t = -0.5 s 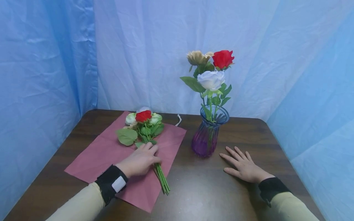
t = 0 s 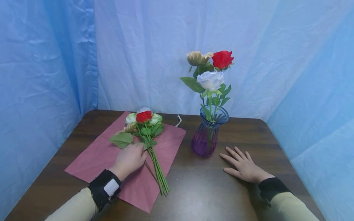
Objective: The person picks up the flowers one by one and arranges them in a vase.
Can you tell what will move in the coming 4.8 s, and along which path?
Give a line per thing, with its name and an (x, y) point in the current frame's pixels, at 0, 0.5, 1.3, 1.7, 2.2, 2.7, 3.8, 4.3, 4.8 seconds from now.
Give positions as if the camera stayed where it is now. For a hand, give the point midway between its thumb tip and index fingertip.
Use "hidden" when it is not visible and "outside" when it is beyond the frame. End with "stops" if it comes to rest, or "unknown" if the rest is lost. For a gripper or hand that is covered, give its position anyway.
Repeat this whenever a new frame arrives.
cream sunflower: (131, 142) (132, 144) (128, 142) (134, 136) (140, 126) (144, 117) (149, 91) (144, 80) (146, 77)
left hand: (143, 154) (140, 157) (137, 147) (141, 142) (150, 133) (154, 124) (161, 98) (157, 87) (158, 85)

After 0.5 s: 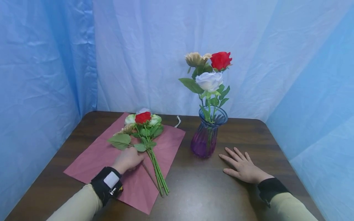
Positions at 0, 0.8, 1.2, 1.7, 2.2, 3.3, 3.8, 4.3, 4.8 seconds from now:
cream sunflower: (131, 145) (127, 143) (133, 137) (138, 126) (142, 118) (147, 92) (143, 81) (145, 79) (159, 79)
left hand: (140, 158) (136, 148) (140, 143) (149, 134) (153, 125) (160, 98) (156, 88) (157, 86) (172, 89)

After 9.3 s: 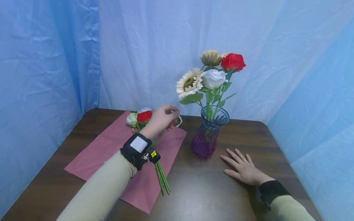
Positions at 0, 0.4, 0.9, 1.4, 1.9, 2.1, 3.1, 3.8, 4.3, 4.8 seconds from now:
pale green rose: (137, 127) (137, 127) (137, 127) (137, 127) (142, 127) (142, 127) (141, 127) (137, 125) (135, 114) (137, 107)
left hand: (178, 112) (157, 114) (147, 121) (142, 125) (138, 130) (138, 133) (137, 130) (135, 125) (133, 114) (138, 109)

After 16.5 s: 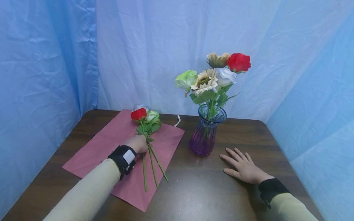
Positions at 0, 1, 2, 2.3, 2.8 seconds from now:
white rose: (141, 108) (140, 106) (139, 109) (132, 120) (122, 118)
left hand: (144, 148) (136, 147) (137, 145) (133, 141) (133, 134)

